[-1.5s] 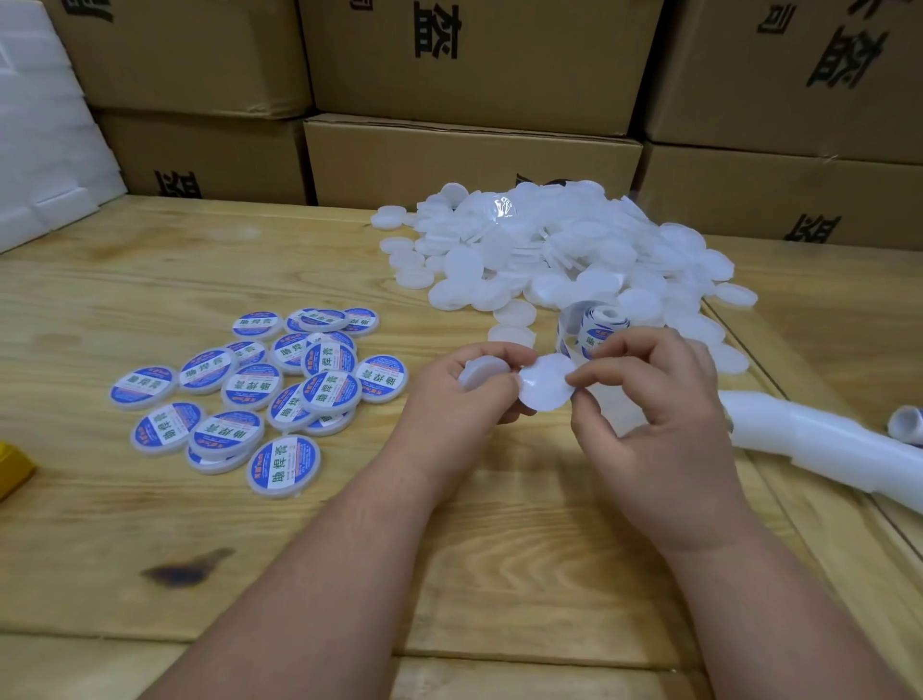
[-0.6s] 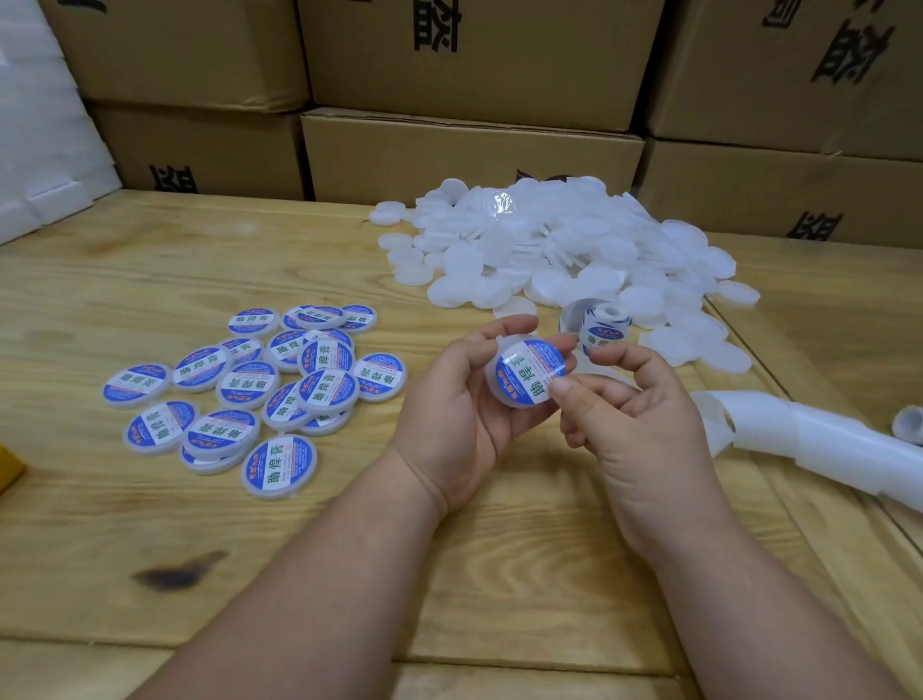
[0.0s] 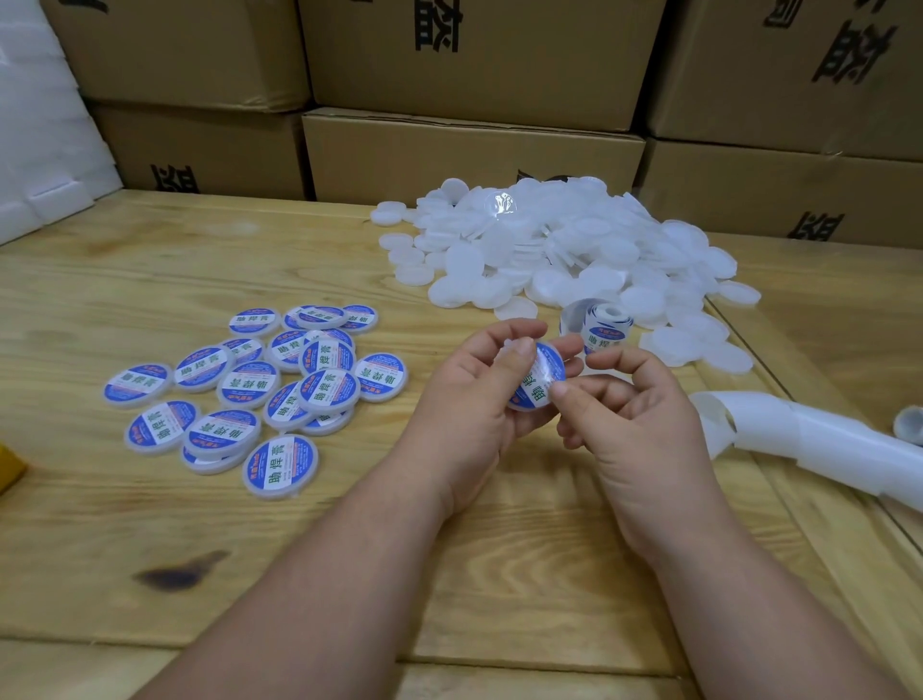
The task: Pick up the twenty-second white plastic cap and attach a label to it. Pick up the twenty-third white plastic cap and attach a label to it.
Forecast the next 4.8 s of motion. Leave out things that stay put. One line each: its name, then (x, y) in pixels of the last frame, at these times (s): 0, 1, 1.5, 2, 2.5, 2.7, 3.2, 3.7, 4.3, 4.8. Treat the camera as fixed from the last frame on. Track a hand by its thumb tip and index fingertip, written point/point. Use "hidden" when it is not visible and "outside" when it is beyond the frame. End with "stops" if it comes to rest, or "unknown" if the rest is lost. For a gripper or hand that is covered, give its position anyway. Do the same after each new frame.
white plastic cap: (531, 374) (480, 359) (358, 333) (336, 375) stops
round blue and white label: (534, 374) (478, 356) (358, 331) (336, 372) stops
white plastic cap: (514, 336) (514, 336) (514, 336) (514, 336) (524, 383) (523, 384) (495, 362) (504, 363) stops
left hand: (530, 343)/(543, 334) (505, 338)/(496, 324) (381, 309)/(368, 293) (508, 374)/(506, 329) (539, 388)/(535, 336) (537, 387)/(534, 339) (493, 312)/(520, 337) (559, 364)/(551, 334) (555, 362)/(551, 336) (549, 358)/(557, 333)
right hand: (553, 384)/(583, 363) (598, 382)/(597, 372) (594, 386)/(590, 381) (592, 385)/(589, 380) (599, 384)/(595, 380) (597, 382)/(594, 382) (554, 359)/(566, 353) (574, 362)/(566, 377) (561, 360)/(551, 365) (566, 370)/(549, 370)

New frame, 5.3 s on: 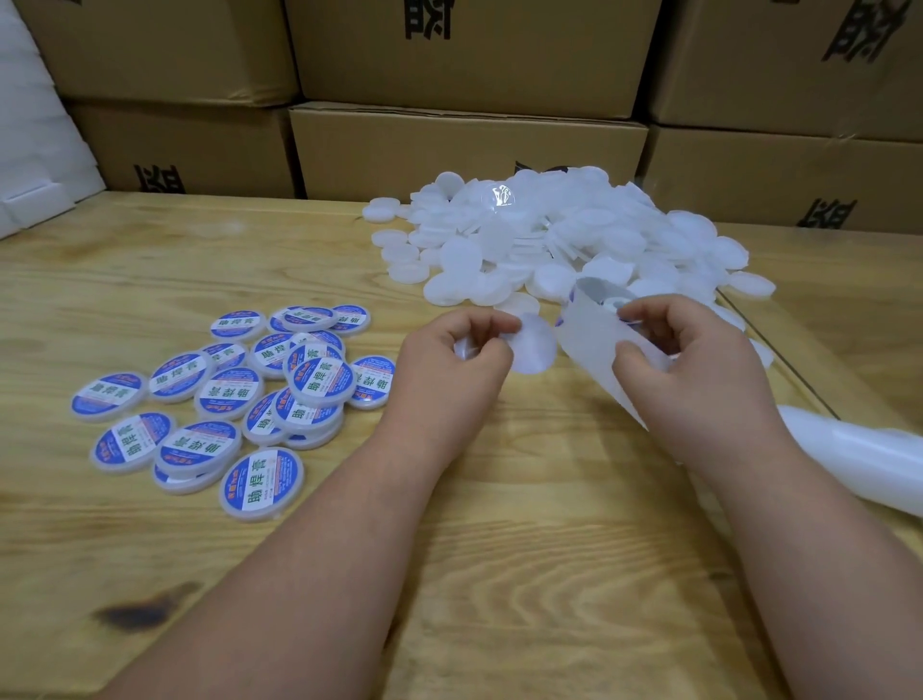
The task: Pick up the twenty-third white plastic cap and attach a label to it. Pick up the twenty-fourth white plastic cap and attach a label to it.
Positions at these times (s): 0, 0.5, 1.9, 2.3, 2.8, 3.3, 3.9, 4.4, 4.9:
white plastic cap: (464, 348) (477, 353) (518, 346) (521, 345) (466, 331) (391, 314) (325, 365) stops
round blue and white label: (529, 345) (543, 357) (520, 344) (521, 344) (466, 328) (393, 313) (325, 362) stops
white plastic cap: (518, 306) (518, 306) (518, 306) (518, 306) (518, 306) (518, 306) (518, 306) (523, 308) (506, 336)
label roll with white backing strip: (616, 310) (614, 317) (614, 317) (614, 317) (614, 317) (614, 317) (623, 316) (626, 314) (632, 320)
left hand: (497, 345)/(526, 323) (512, 351)/(545, 340) (502, 338)/(535, 299) (505, 346)/(540, 300) (491, 331)/(479, 291) (371, 266)/(401, 280) (464, 335)/(460, 308) (531, 318)/(518, 315) (535, 324)/(524, 344)
right hand: (624, 346)/(613, 317) (572, 351)/(570, 341) (549, 336)/(533, 356) (549, 338)/(537, 352) (575, 322)/(555, 340) (649, 306)/(626, 334) (605, 341)/(609, 333) (607, 359)/(606, 341) (646, 395)/(655, 408)

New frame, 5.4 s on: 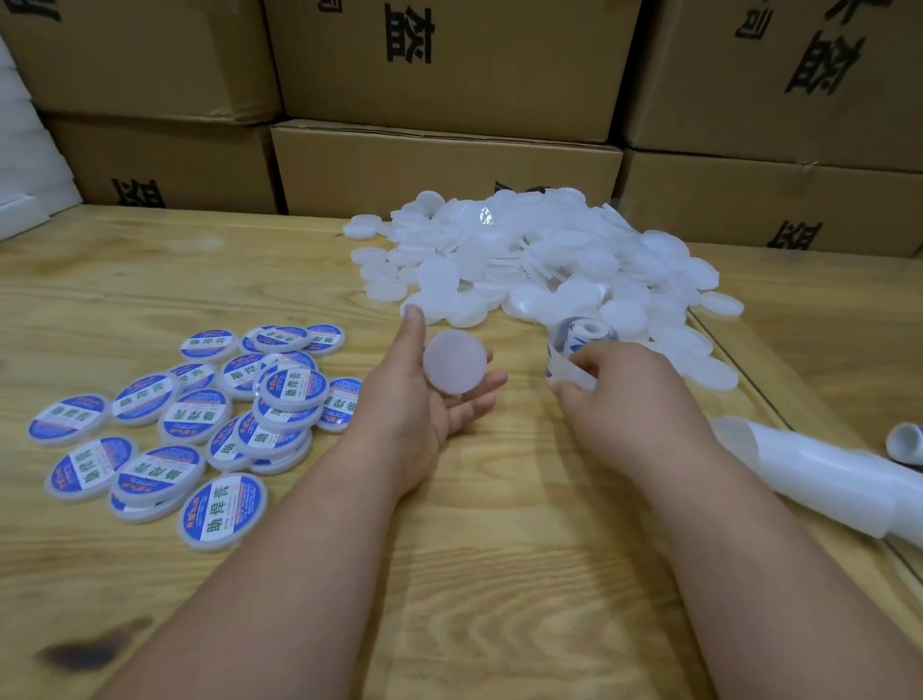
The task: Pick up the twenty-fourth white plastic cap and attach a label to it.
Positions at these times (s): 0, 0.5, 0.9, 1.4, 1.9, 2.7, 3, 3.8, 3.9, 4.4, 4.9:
white plastic cap: (454, 361) (512, 368) (515, 368) (464, 354) (489, 372) (503, 388) (504, 368) (518, 370) (521, 369) (525, 369) (517, 372)
round blue and white label: hidden (558, 366) (551, 370) (506, 359) (516, 352) (525, 352) (553, 334) (528, 364) (527, 365) (527, 367) (516, 370)
left hand: (422, 310)/(465, 337) (513, 379)/(539, 378) (553, 378)/(549, 383) (482, 350)/(491, 356) (491, 355)/(489, 379) (502, 354)/(504, 387) (491, 360)/(522, 361) (496, 358)/(523, 321) (504, 357)/(525, 321) (515, 338)/(524, 322) (529, 361)/(518, 317)
right hand: (566, 380)/(571, 391) (572, 375)/(567, 387) (557, 388)/(541, 397) (598, 372)/(584, 379) (581, 366)/(550, 350) (551, 372)/(539, 357) (575, 344)/(578, 337) (552, 358)/(585, 318) (553, 359)/(583, 319) (547, 362)/(576, 324) (569, 347)/(576, 327)

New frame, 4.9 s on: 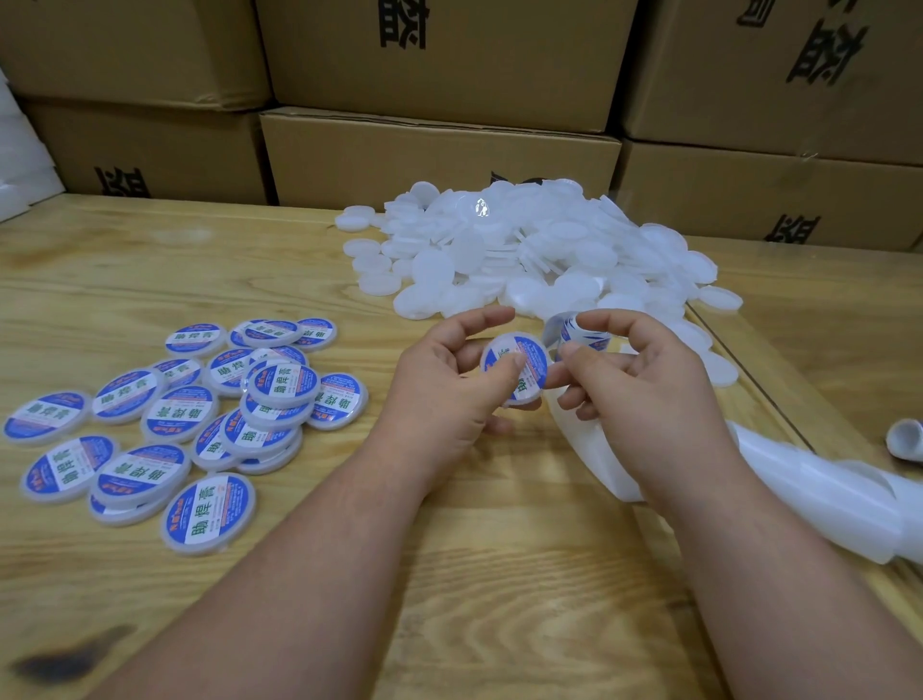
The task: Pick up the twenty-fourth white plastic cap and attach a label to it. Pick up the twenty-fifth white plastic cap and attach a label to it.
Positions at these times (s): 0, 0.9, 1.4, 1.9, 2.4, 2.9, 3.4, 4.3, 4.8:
white plastic cap: (515, 368) (451, 345) (337, 351) (350, 457) stops
round blue and white label: (515, 367) (451, 343) (339, 350) (350, 454) stops
white plastic cap: hidden hidden hidden hidden hidden hidden hidden (477, 336) (473, 397)
round blue and white label: hidden hidden hidden hidden (618, 369) (582, 369) (583, 378) (597, 398) (563, 415)
left hand: (526, 356)/(515, 311) (493, 325)/(475, 317) (346, 289)/(341, 316) (525, 397)/(574, 315) (546, 376)/(578, 322) (521, 342)/(514, 290) (483, 324)/(458, 282) (534, 340)/(473, 280) (511, 387)/(514, 358)
right hand: (568, 342)/(576, 321) (620, 325)/(609, 338) (582, 393)/(572, 397) (583, 412)/(590, 420) (711, 420)/(711, 434) (681, 406)/(701, 372) (603, 380)/(592, 381) (599, 387)/(604, 404) (556, 403)/(567, 416)

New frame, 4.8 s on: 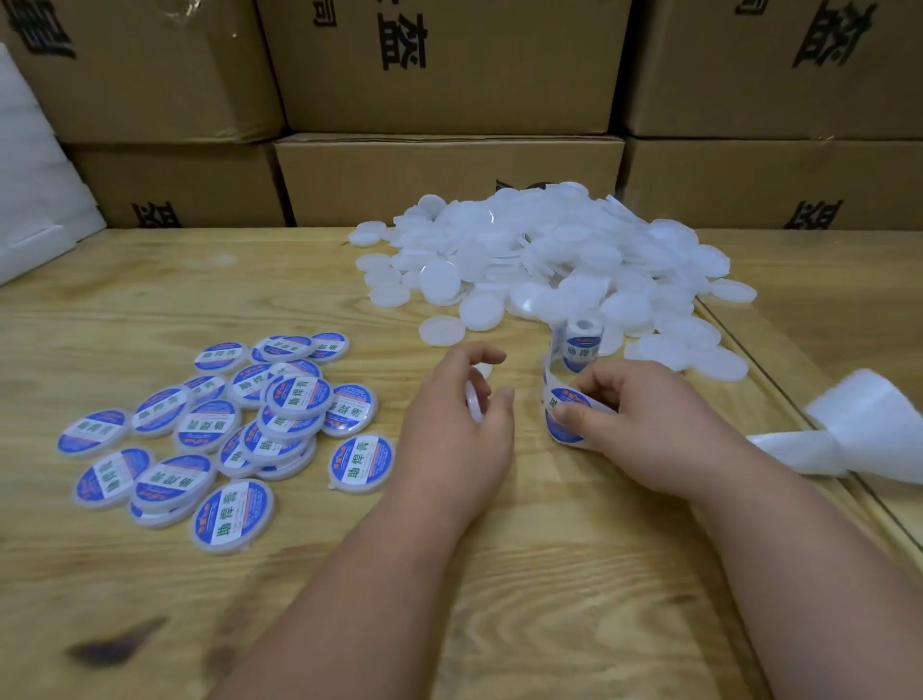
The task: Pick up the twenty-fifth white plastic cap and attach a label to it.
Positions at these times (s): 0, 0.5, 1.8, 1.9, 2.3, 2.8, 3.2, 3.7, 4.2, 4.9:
white plastic cap: (473, 401) (505, 398) (507, 398) (505, 398) (455, 374) (463, 377) (490, 411) (459, 390) (493, 374) (512, 380)
round blue and white label: (568, 416) (558, 389) (554, 384) (553, 384) (509, 362) (522, 372) (524, 371) (561, 335) (562, 333) (519, 379)
left hand: (510, 390)/(510, 362) (556, 401)/(545, 369) (551, 387)/(550, 387) (542, 386)/(548, 388) (480, 355)/(492, 369) (483, 363)/(493, 385) (497, 364)/(505, 385) (452, 355)/(474, 361) (498, 348)/(495, 332) (498, 380)/(527, 340)
right hand: (555, 404)/(567, 416) (544, 380)/(559, 395) (554, 391)/(549, 389) (557, 394)/(546, 388) (590, 393)/(571, 376) (552, 375)/(532, 367) (549, 380)/(549, 375) (575, 344)/(576, 348) (582, 327)/(602, 322) (542, 366)/(561, 357)

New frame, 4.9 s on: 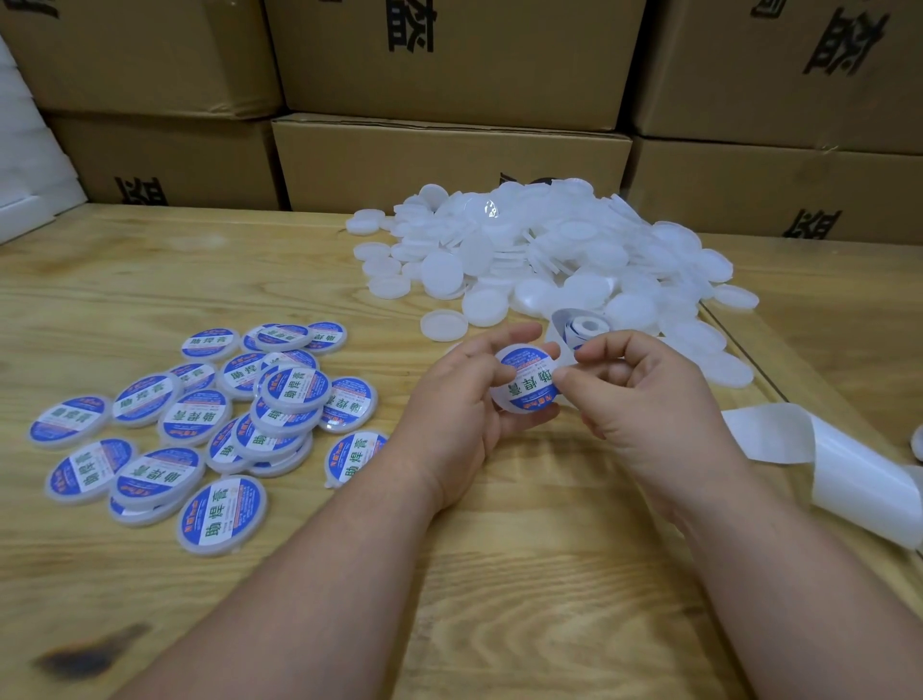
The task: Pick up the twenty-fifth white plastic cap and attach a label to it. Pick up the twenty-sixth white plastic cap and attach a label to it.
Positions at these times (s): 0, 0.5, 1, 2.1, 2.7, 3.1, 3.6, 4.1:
white plastic cap: (522, 380) (525, 380) (505, 370) (332, 343) (356, 356) stops
round blue and white label: (528, 378) (526, 379) (505, 367) (331, 339) (356, 353) stops
white plastic cap: (467, 359) (467, 359) (467, 359) (467, 359) (473, 354) (477, 394) (476, 361) (530, 402)
left hand: (506, 379)/(538, 339) (506, 381)/(538, 341) (528, 395)/(520, 338) (364, 303)/(340, 285) (503, 393)/(507, 336) (506, 396)/(492, 389) (483, 353)/(514, 340) (557, 413)/(584, 348)
right hand: (554, 366)/(575, 357) (552, 369)/(573, 361) (569, 357)/(557, 361) (614, 346)/(593, 366) (589, 363)/(593, 362) (577, 368)/(581, 379) (713, 344)/(701, 355) (672, 374)/(639, 354)

